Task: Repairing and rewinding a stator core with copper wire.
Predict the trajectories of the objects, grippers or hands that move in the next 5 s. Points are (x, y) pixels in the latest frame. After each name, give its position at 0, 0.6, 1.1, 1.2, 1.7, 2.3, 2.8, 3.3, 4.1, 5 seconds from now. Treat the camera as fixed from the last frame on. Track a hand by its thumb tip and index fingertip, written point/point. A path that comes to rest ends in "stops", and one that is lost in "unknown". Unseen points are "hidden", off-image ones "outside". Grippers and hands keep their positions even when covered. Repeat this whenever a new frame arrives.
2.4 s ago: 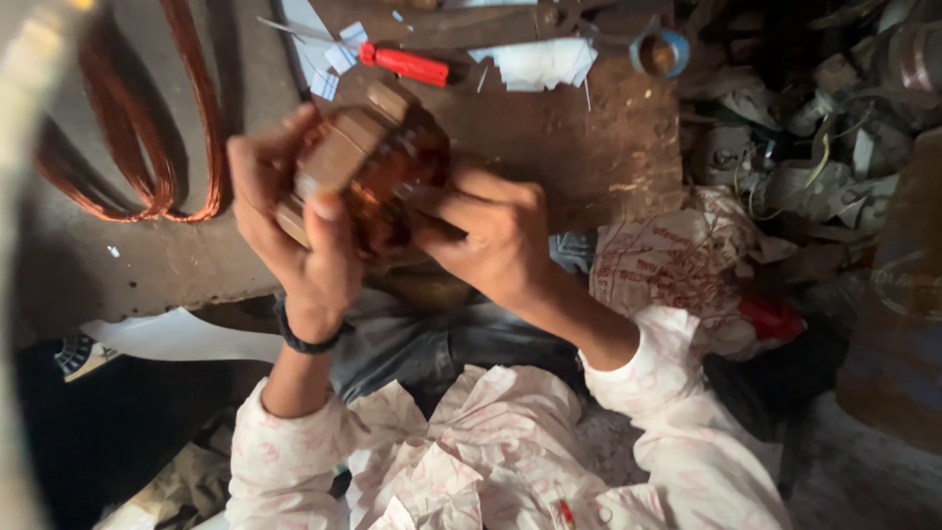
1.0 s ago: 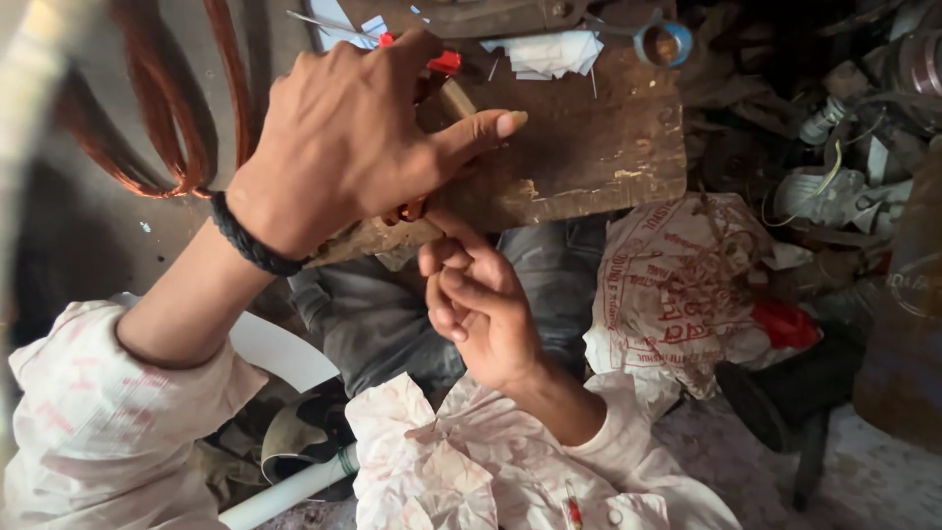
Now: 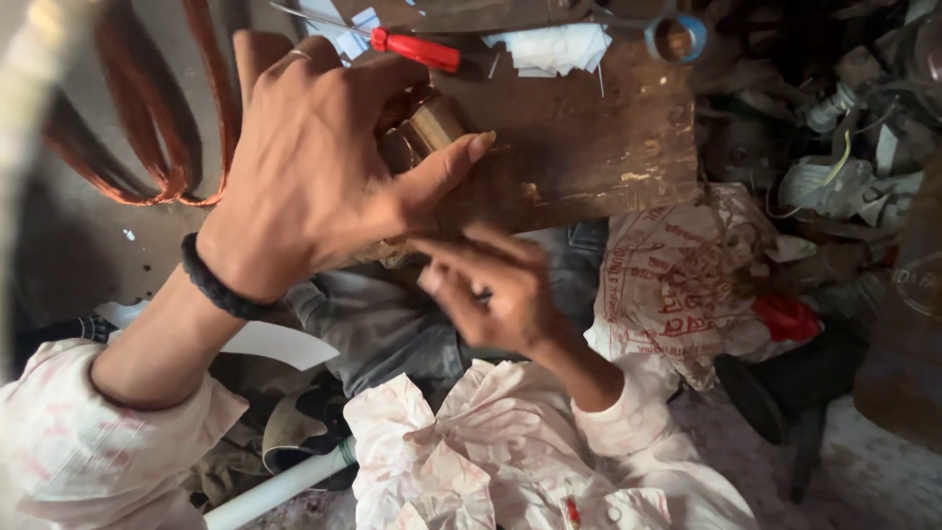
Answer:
stator core with copper windings: (403, 147) (401, 149) (405, 149) (415, 145) (404, 158) (397, 175) (388, 176) (400, 173) stops
left hand: (474, 150)/(430, 96) (473, 139)/(406, 114) (476, 138)/(406, 100) (486, 136)/(416, 94) (492, 146)/(432, 81) (371, 294)/(241, 222) (375, 288)/(381, 75) (362, 244)/(349, 202) (366, 243)/(354, 207) (367, 186)/(378, 140)
right hand: (431, 274)/(422, 231) (439, 212)/(433, 206) (450, 195)/(452, 199) (448, 200)/(456, 203) (461, 224)/(469, 226) (492, 214)/(528, 131) (450, 324)/(436, 310) (482, 195)/(456, 188) (470, 203)/(459, 190) (477, 200)/(473, 194)

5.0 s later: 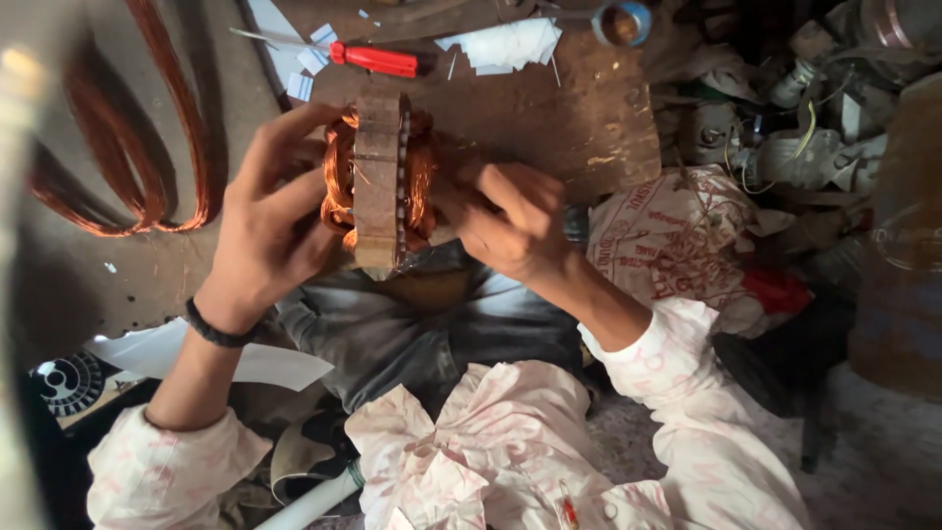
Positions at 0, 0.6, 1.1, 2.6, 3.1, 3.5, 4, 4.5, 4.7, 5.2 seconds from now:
stator core with copper windings: (380, 181) (399, 187) (380, 178) (372, 178) (378, 178) (370, 175) (377, 174) stops
left hand: (346, 199)/(351, 154) (356, 203)/(365, 164) (352, 210)/(362, 154) (358, 189)/(362, 157) (367, 185)/(375, 134) (375, 185)/(379, 162) (395, 207)/(396, 147) (384, 200)/(389, 169) (393, 205)/(397, 150) (385, 202)/(399, 157)
right hand: (455, 202)/(450, 197) (458, 181)/(455, 175) (475, 203)/(489, 202) (467, 205)/(461, 198) (467, 204)/(436, 196) (467, 204)/(443, 200) (461, 196)/(432, 186) (475, 200)/(453, 189) (474, 191)/(440, 173) (474, 189)/(444, 170)

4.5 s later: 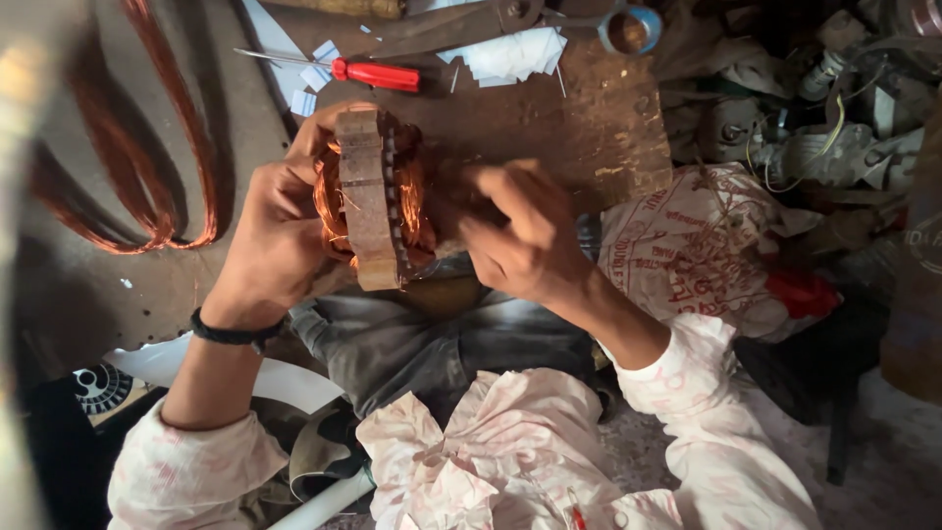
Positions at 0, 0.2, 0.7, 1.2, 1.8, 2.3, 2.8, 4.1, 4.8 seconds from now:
stator core with copper windings: (371, 197) (375, 199) (376, 197) (372, 210) (371, 208) (366, 207) (369, 218) (364, 209) (356, 209)
left hand: (381, 225)/(385, 196) (391, 229)/(392, 176) (382, 228)/(393, 184) (374, 221)/(375, 186) (369, 224)/(361, 178) (353, 234)/(349, 171) (348, 244)/(345, 200) (344, 240)/(349, 192) (338, 228)/(337, 184)
right hand: (474, 219)/(451, 210) (473, 210)/(437, 195) (472, 208)/(441, 191) (434, 210)/(432, 198) (430, 203)/(432, 189) (455, 220)/(451, 207) (437, 213)/(433, 209) (429, 210)/(424, 199) (446, 217)/(428, 203)

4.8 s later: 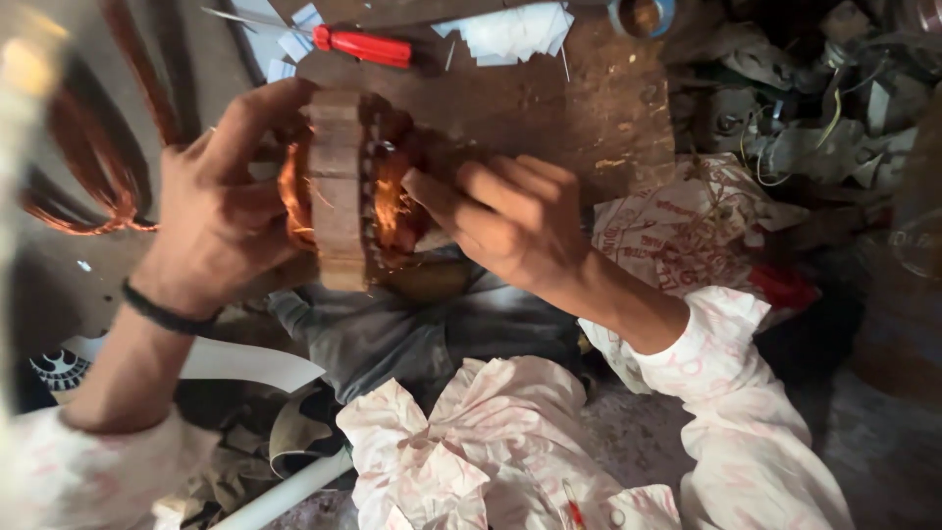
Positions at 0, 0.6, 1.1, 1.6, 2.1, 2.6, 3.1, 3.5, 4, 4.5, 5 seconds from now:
stator core with copper windings: (346, 187) (364, 199) (355, 191) (367, 200) (350, 191) (357, 186) (357, 184) (356, 180) (372, 187) (364, 193) (357, 187)
left hand: (327, 207)/(326, 159) (313, 217)/(326, 180) (324, 223)/(329, 166) (332, 232)/(325, 187) (381, 283)/(334, 153) (351, 254)/(329, 193) (352, 256)/(329, 195) (359, 266)/(335, 196) (366, 259)/(327, 186) (355, 269)/(335, 201) (360, 264)/(336, 182)
right hand: (442, 199)/(423, 183) (423, 219)/(419, 198) (420, 199)/(419, 190) (455, 206)/(430, 194) (453, 200)/(441, 150) (418, 192)/(398, 96) (428, 210)/(444, 124) (447, 211)/(421, 200) (450, 234)/(429, 204) (489, 332)/(478, 295) (507, 300)/(505, 283)

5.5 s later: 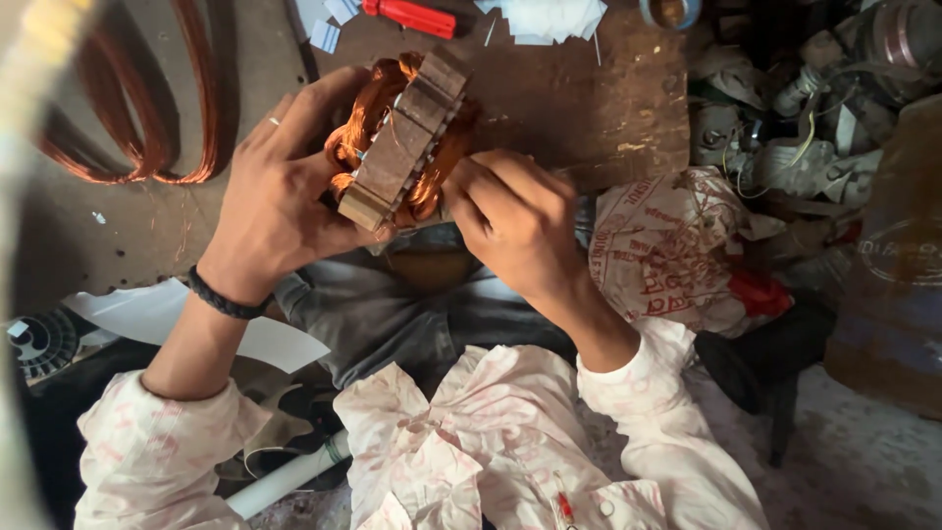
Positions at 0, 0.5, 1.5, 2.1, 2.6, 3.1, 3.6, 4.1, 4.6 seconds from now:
stator core with copper windings: (403, 141) (408, 136) (433, 119) (418, 113) (388, 105) (373, 84) (368, 61) (374, 65) (391, 82)
left hand: (392, 223)/(375, 131) (395, 228)/(381, 131) (430, 117)/(386, 31) (397, 107)/(389, 51) (354, 87)/(343, 36) outside outside outside (422, 39)/(381, 12)
right hand: (461, 177)/(461, 177) (457, 171)/(465, 177) (460, 171)/(465, 162) (448, 164)/(447, 154) (436, 177)/(424, 168) (400, 168)/(384, 147) (405, 133)/(378, 109) (433, 149)/(406, 138) (445, 147)/(408, 138)

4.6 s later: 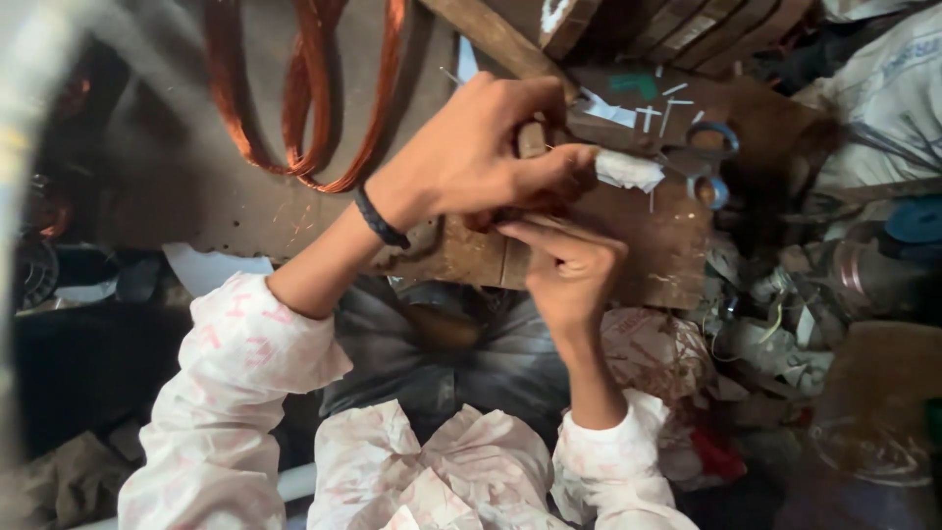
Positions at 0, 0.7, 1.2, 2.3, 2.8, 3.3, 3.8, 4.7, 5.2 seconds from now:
stator core with copper windings: (527, 174) (499, 174) (508, 179) (512, 205) (531, 212) (530, 208) (530, 218) (513, 204) (510, 220)
left hand: (583, 158)/(546, 130) (529, 155)/(535, 126) (528, 134)/(500, 53) (535, 174)/(534, 152) (539, 200)/(536, 165) (564, 203)/(540, 146) (506, 280)/(457, 200) (541, 321)/(488, 234) (490, 225)/(455, 141)
right hand: (534, 231)/(513, 215) (520, 286)/(526, 264) (518, 233)/(505, 222) (519, 264)/(510, 260) (656, 259)/(638, 204) (558, 273)/(575, 239) (537, 278)/(532, 238) (516, 291)/(526, 214) (520, 309)/(516, 230)

